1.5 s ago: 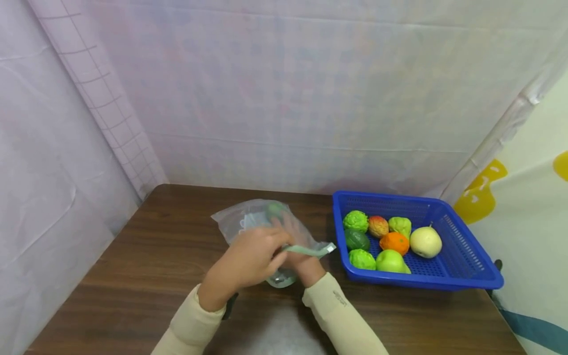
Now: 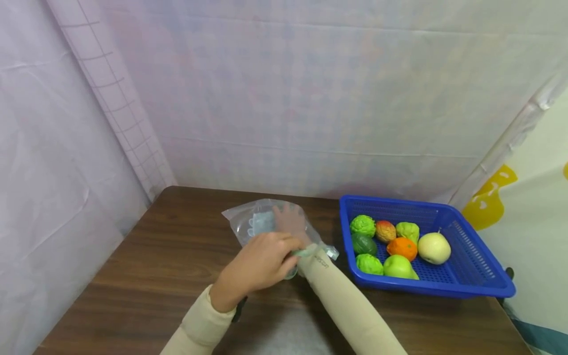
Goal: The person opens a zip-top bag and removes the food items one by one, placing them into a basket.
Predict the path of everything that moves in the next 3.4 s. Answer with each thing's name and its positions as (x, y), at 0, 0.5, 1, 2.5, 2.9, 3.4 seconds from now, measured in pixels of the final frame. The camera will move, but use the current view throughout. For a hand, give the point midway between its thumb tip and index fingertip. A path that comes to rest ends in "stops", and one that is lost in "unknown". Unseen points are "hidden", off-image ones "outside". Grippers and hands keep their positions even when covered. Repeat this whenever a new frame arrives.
clear zip-top bag with green seal: (272, 230) (274, 230) (280, 231) (283, 235) stops
dark green avocado: hidden hidden hidden (286, 272) (305, 264) (363, 231)
left hand: (299, 253) (294, 249) (282, 239) (273, 230) stops
right hand: (274, 218) (273, 221) (266, 220) (279, 276) (298, 270) (351, 231)

